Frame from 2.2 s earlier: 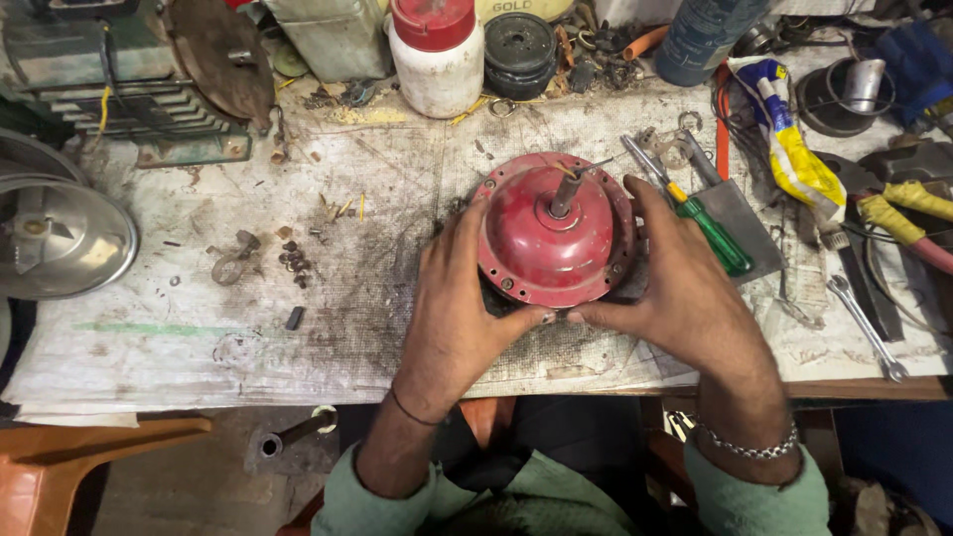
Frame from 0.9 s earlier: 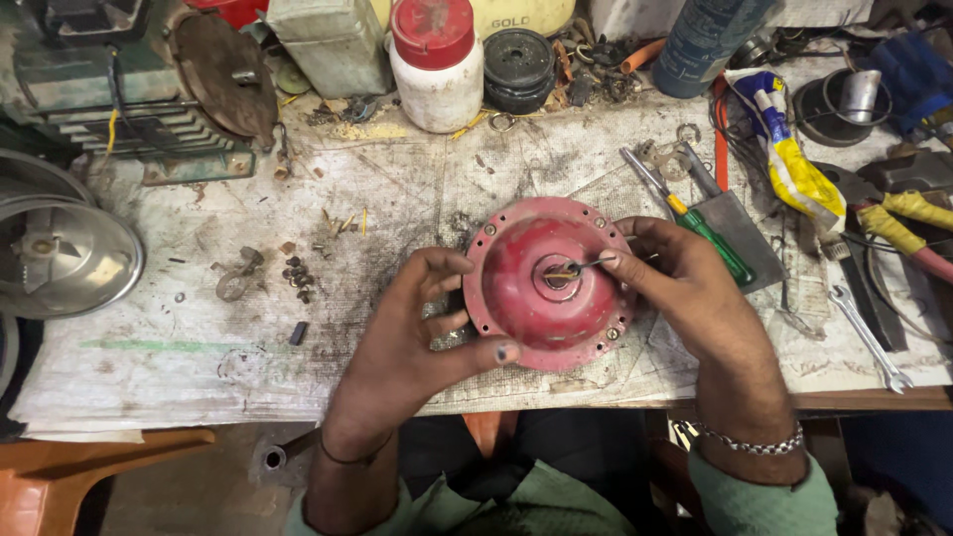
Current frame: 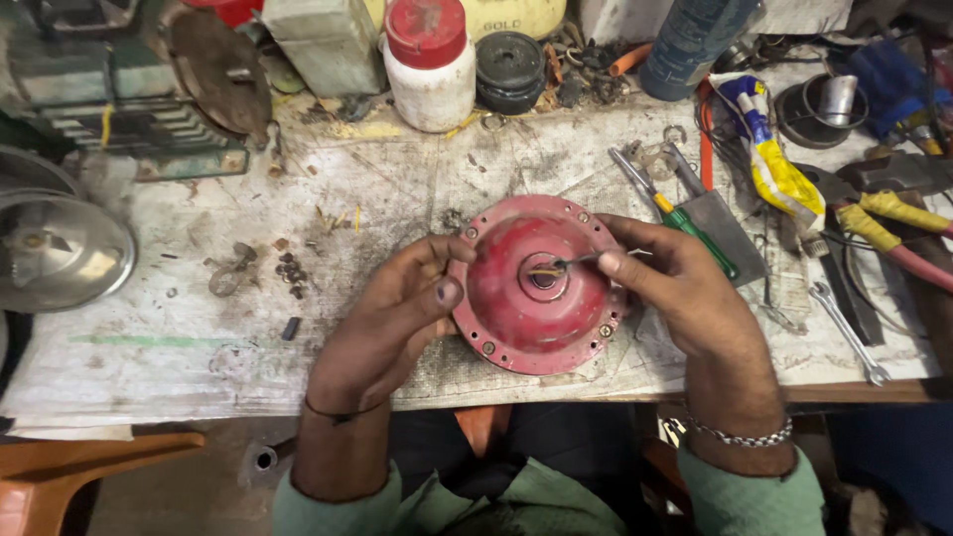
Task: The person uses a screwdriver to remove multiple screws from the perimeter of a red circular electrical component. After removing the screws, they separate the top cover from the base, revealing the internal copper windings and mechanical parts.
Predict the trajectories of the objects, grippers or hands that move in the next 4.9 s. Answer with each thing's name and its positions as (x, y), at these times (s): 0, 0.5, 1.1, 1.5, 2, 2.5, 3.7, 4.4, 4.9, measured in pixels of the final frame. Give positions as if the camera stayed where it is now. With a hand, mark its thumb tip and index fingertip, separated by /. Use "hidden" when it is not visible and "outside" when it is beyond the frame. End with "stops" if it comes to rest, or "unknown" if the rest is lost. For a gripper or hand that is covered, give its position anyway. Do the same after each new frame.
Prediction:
red motor cover with shaft and copper windings: (538, 283) (538, 282) (484, 254) (432, 249) (418, 253) (412, 256) (423, 259) (413, 257) (408, 254)
dark round motor base with yellow ring: hidden hidden (550, 294) (536, 292) (541, 285) (553, 274) stops
left hand: (457, 292)/(473, 255) (516, 322)/(476, 227) (409, 219)/(443, 197) (342, 227)/(420, 180) (330, 231)/(405, 189) (330, 233)/(407, 187) (353, 222)/(425, 177) (360, 210)/(438, 183) (355, 225)/(439, 192)
right hand: (605, 261)/(593, 232) (636, 247)/(610, 217) (608, 297)/(604, 231) (564, 391)/(558, 337) (555, 375)/(554, 325) (623, 281)/(631, 253) (622, 239)/(616, 213) (638, 280)/(623, 243) (680, 301)/(631, 273)

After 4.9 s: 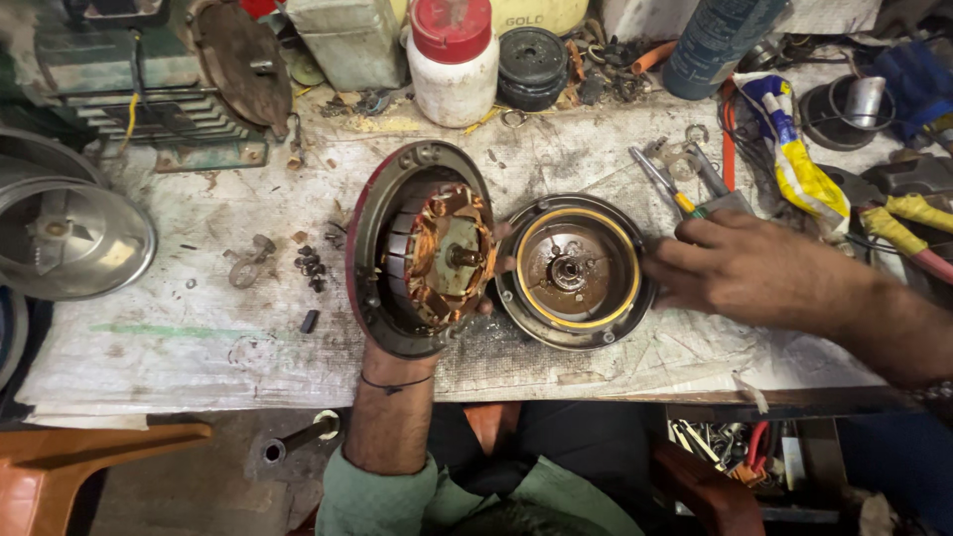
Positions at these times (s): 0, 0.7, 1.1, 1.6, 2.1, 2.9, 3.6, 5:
red motor cover with shaft and copper windings: (423, 249) (421, 246) (412, 240) (409, 228) (408, 228) (415, 228) (459, 221) (578, 164)
dark round motor base with yellow ring: (573, 271) (572, 270) (573, 270) (575, 270) (575, 270) (606, 229) (621, 252) (621, 252)
left hand: (370, 218)/(456, 187) (368, 213)/(456, 183) (371, 213)/(456, 183) (375, 211)/(464, 190) (373, 209)/(474, 193) (385, 201)/(482, 189) (423, 216)/(491, 193) (325, 322)/(306, 300)
right hand: (695, 300)/(645, 272) (685, 316)/(653, 295) (690, 320)/(636, 291) (690, 317)/(637, 293) (705, 304)/(646, 281) (625, 323)/(617, 270) (511, 328)/(511, 284) (631, 200)/(643, 179)

